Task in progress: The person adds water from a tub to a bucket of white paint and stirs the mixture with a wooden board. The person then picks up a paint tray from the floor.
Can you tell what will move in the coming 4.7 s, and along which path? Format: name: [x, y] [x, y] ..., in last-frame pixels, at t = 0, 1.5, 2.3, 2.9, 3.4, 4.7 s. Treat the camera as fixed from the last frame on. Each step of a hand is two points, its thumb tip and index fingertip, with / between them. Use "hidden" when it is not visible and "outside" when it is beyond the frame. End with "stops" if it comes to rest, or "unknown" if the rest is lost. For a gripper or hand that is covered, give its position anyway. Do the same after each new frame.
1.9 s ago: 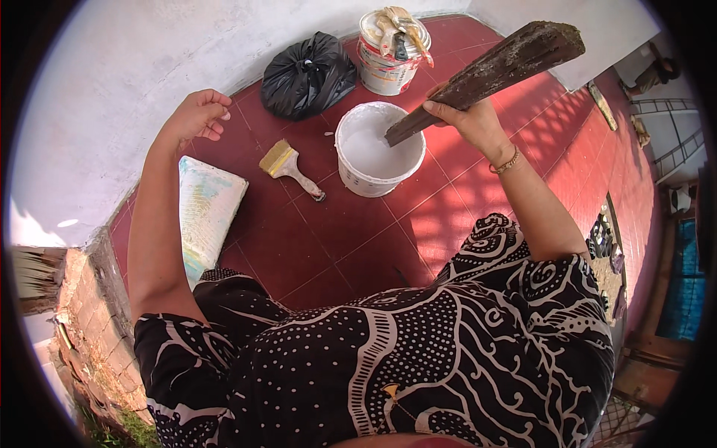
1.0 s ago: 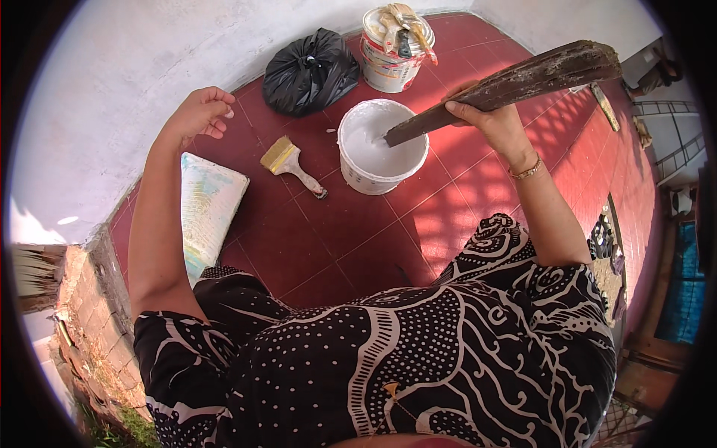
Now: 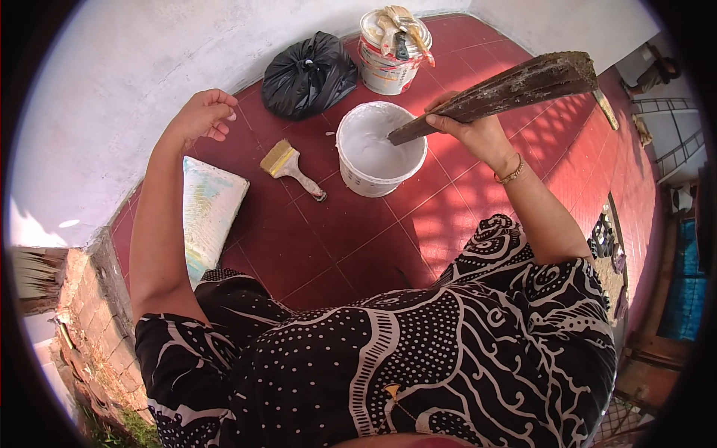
dark wooden board: [493, 96] [530, 107] [543, 113] [496, 74] [370, 45] [365, 67]
right hand: [435, 112]/[435, 105] [574, 96]/[564, 88] [601, 107]/[590, 92] [463, 79]/[462, 75] [360, 45]/[366, 46] [376, 65]/[395, 54]

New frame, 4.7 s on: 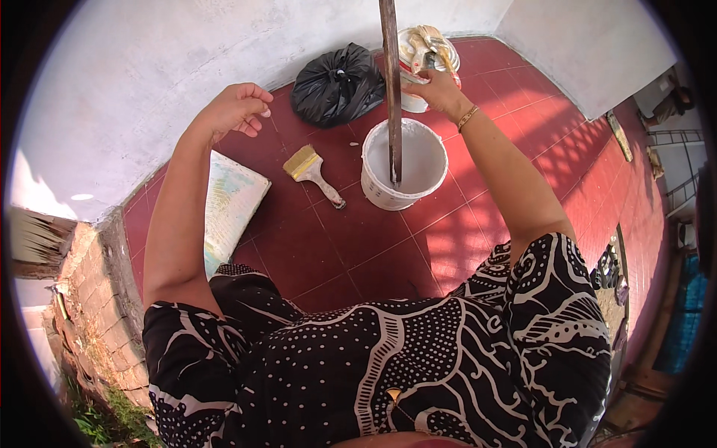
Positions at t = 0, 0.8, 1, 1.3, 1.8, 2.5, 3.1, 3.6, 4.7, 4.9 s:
dark wooden board: [393, 84] [356, 53] stops
left hand: [265, 105]/[268, 98] [184, 86]/[193, 78] [186, 169]/[194, 155] [210, 280]/[205, 265] [195, 306]/[194, 306] [204, 347]/[204, 344] [242, 379]/[235, 375] [299, 386]/[293, 382] [217, 408]/[232, 412] [190, 388]/[206, 387]
right hand: [404, 83]/[422, 73] [459, 169]/[461, 174] [462, 175]/[462, 181] [459, 230]/[460, 195] [440, 252]/[450, 213] [439, 254]/[442, 231] [447, 261]/[454, 225] [400, 348]/[407, 329] [345, 191]/[350, 188] [312, 161]/[315, 159]

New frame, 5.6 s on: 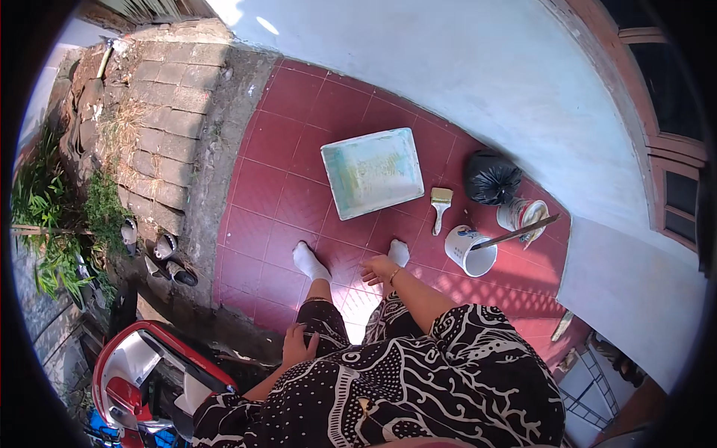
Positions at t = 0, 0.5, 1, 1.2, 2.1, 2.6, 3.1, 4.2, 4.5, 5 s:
stained white paint tray: [373, 172] [373, 172] [373, 172] [373, 172] [366, 176] [306, 133] [228, 219] [371, 196] [381, 188] [380, 188]
left hand: [317, 336]/[304, 326] [329, 333]/[314, 320] [338, 334]/[320, 324] [334, 338]/[318, 328] [338, 337]/[324, 328] [331, 318]/[321, 315] [192, 290]/[217, 277] [311, 341]/[301, 328] [306, 274]/[300, 270] [297, 335]/[288, 321]
right hand: [359, 260]/[359, 263] [379, 269]/[384, 269] [381, 234]/[384, 239] [367, 211]/[370, 216] [397, 209]/[397, 205] [396, 166]/[385, 159] [296, 166]/[289, 163] [385, 223]/[385, 225] [398, 214]/[398, 215] [465, 274]/[455, 275]

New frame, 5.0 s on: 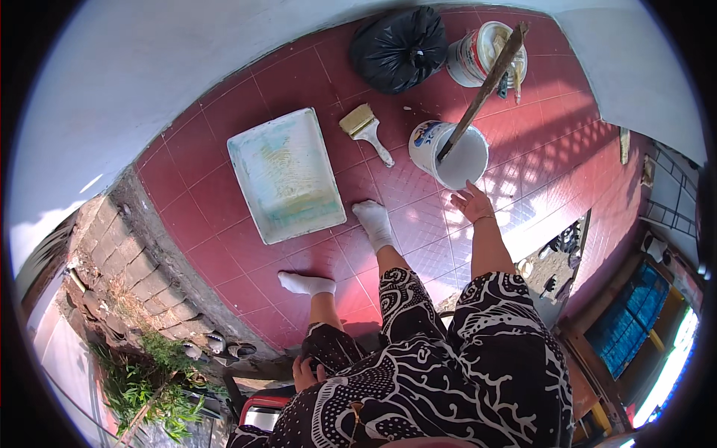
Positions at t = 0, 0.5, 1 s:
dark wooden board: [485, 91] [485, 91] [296, 189]
open white paint bucket: [448, 155] [445, 160] [381, 238]
left hand: [321, 364]/[308, 355] [325, 363]/[310, 353] [328, 331]/[320, 326]
right hand: [470, 177]/[463, 181] [460, 184]/[459, 180] [424, 232]/[424, 229]

